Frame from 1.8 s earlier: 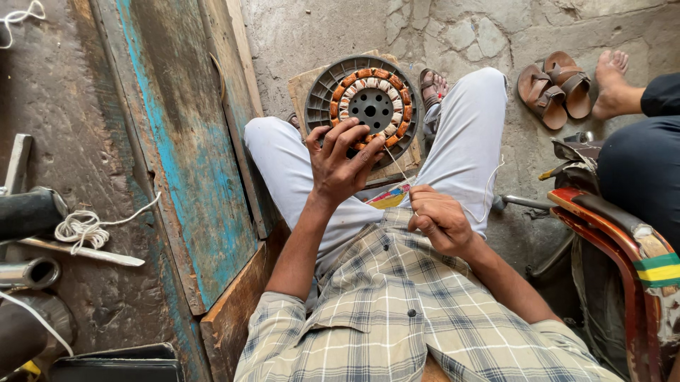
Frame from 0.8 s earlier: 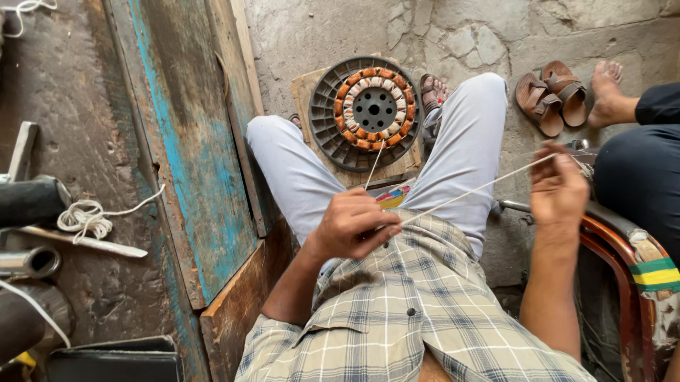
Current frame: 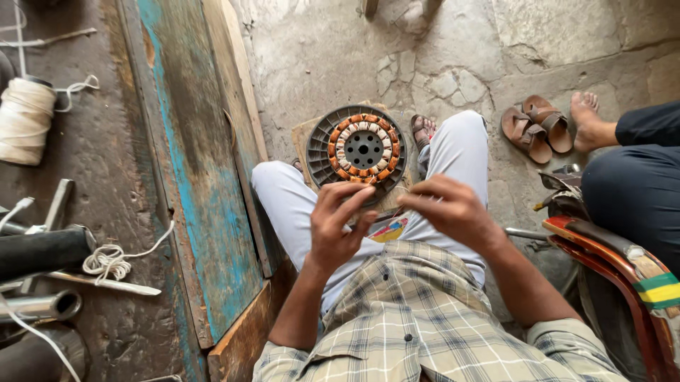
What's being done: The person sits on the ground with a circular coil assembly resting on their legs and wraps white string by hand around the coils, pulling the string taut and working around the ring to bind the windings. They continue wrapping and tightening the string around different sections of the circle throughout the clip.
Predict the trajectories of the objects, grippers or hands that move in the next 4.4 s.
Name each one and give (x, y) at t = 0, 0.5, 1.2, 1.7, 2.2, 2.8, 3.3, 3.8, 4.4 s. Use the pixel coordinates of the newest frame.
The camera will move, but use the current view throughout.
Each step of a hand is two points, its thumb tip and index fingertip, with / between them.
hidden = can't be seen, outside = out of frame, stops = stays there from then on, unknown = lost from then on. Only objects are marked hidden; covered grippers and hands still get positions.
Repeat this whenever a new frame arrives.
white binding string: (388, 209) (367, 187) (386, 171) (367, 187) (383, 196) (384, 174) (373, 187) (371, 185) (368, 182)
left hand: (374, 212)/(366, 193) (376, 213)/(379, 206) (363, 196)/(360, 186) (385, 202)/(383, 194) (372, 197)/(375, 190) (368, 190)/(363, 185) (375, 194)/(367, 194) (368, 189)/(361, 190) (362, 188)/(356, 185)
right hand: (411, 207)/(401, 198) (396, 207)/(392, 195) (455, 168)/(451, 156) (423, 206)/(423, 175) (394, 201)/(395, 193) (402, 156)/(406, 155) (386, 149)/(389, 145) (374, 143)/(375, 137) (363, 149)/(354, 145)

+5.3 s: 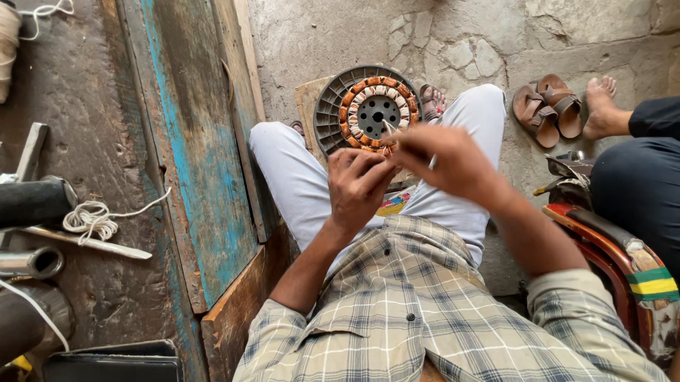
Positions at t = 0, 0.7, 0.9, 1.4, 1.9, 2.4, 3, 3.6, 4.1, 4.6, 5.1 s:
white binding string: (389, 129) (365, 176) (448, 165) (454, 154) (387, 158) (396, 142) (378, 128) (394, 117) (524, 192) (406, 167) (467, 179)
left hand: (399, 169)/(394, 159) (407, 225)/(418, 213) (380, 185)/(392, 179) (329, 170)/(350, 181) (379, 158)/(404, 145) (352, 113)/(345, 93) (393, 166)/(386, 146) (398, 167)/(392, 140) (398, 165)/(392, 140) (397, 166)/(390, 141) (392, 164)/(388, 144)
right hand: (388, 161)/(382, 142) (445, 215)/(439, 204) (526, 180)/(517, 177) (537, 143)/(536, 142) (398, 174)/(397, 161) (403, 160)/(410, 153) (387, 135)/(390, 128) (420, 158)/(417, 141) (610, 206)/(646, 200) (407, 193)/(410, 191) (433, 161)/(417, 186)

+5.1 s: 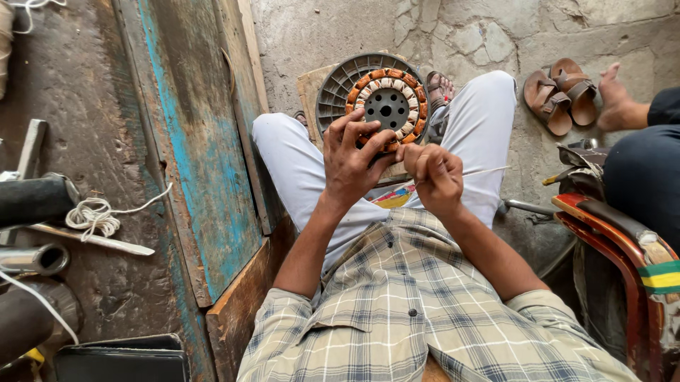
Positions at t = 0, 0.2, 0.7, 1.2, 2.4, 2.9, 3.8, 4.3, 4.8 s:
white binding string: (473, 171) (477, 172) (410, 203) (467, 186) (377, 152) (394, 161) (397, 148) (395, 140) (385, 146)
left hand: (395, 156)/(391, 135) (393, 155)/(390, 133) (404, 186)/(406, 169) (363, 193)/(359, 191) (384, 172)/(381, 166) (393, 167)/(391, 158) (384, 151)/(378, 149) (394, 146)/(385, 150) (387, 156)/(375, 149)
right hand: (437, 152)/(421, 178) (440, 153)/(425, 178) (409, 228)/(418, 218) (588, 173)/(589, 169) (445, 178)/(434, 153) (428, 179)/(408, 170) (414, 159)/(420, 153) (417, 142)/(426, 137) (419, 107)/(423, 104)

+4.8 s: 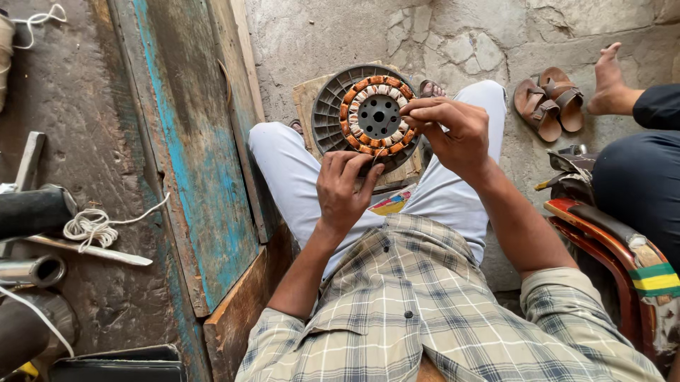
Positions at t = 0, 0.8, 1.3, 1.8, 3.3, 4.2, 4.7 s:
white binding string: (378, 155) (377, 153) (394, 110) (368, 173) (366, 140) (368, 135) (379, 138)
left hand: (381, 165)/(369, 158) (372, 160)/(367, 152) (396, 160)/(395, 149) (406, 223)/(412, 216) (360, 146)/(362, 145) (381, 170)/(378, 156) (383, 164)/(381, 151)
right hand: (411, 118)/(414, 115) (383, 109)/(377, 100) (379, 122)/(371, 88) (376, 255)/(354, 241) (397, 165)/(396, 159) (386, 126)/(384, 120) (403, 136)/(406, 133)

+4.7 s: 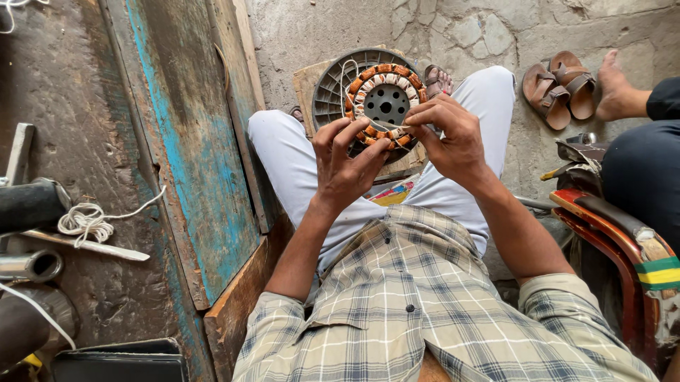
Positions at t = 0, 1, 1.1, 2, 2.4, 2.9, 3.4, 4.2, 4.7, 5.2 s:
white binding string: (382, 126) (391, 114) (390, 106) (404, 156) (399, 158) (397, 171) (402, 165) (402, 161) (389, 143) (452, 159)
left hand: (386, 153)/(385, 141) (395, 156)/(388, 132) (396, 154)/(386, 130) (392, 148)/(385, 125) (391, 146)/(385, 123) (391, 149)/(386, 124) (390, 150)/(384, 130) (388, 146)/(385, 127) (403, 189)/(395, 176) (379, 174)/(368, 171)
right hand: (408, 125)/(412, 121) (398, 94)/(402, 76) (439, 98)/(442, 70) (562, 214)/(580, 178) (401, 185)/(402, 189) (435, 210)/(425, 226) (447, 202)/(440, 223) (437, 211)/(427, 228) (432, 213)/(421, 212) (522, 145)/(520, 147)

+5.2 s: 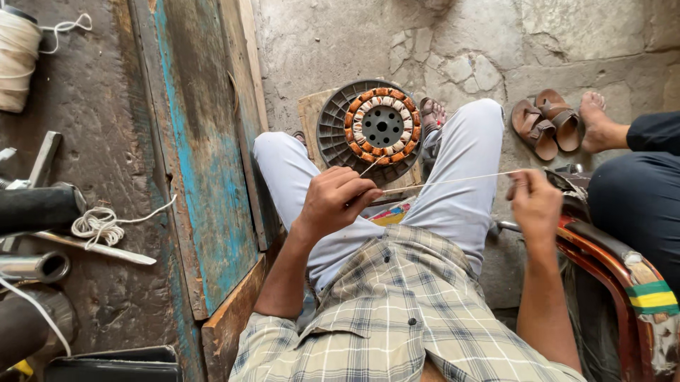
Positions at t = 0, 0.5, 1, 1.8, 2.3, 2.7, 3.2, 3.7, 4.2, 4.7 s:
white binding string: (446, 181) (462, 181) (371, 171) (376, 167) (390, 163) (380, 165) stops
left hand: (377, 194)/(367, 191) (379, 202)/(369, 188) (406, 218)/(404, 208) (391, 194)/(391, 180) (382, 173)/(385, 160) (377, 173)/(367, 164) (375, 175)/(370, 167) (371, 171)/(366, 167) stops
right hand: (512, 172)/(510, 174) (567, 151)/(566, 133) (408, 215)/(399, 183) (403, 198)/(399, 187) (406, 170)/(412, 162) (422, 126)/(422, 123) (408, 119)/(408, 115) (385, 118)/(377, 110) (385, 115)/(377, 106) (393, 111)/(389, 101)

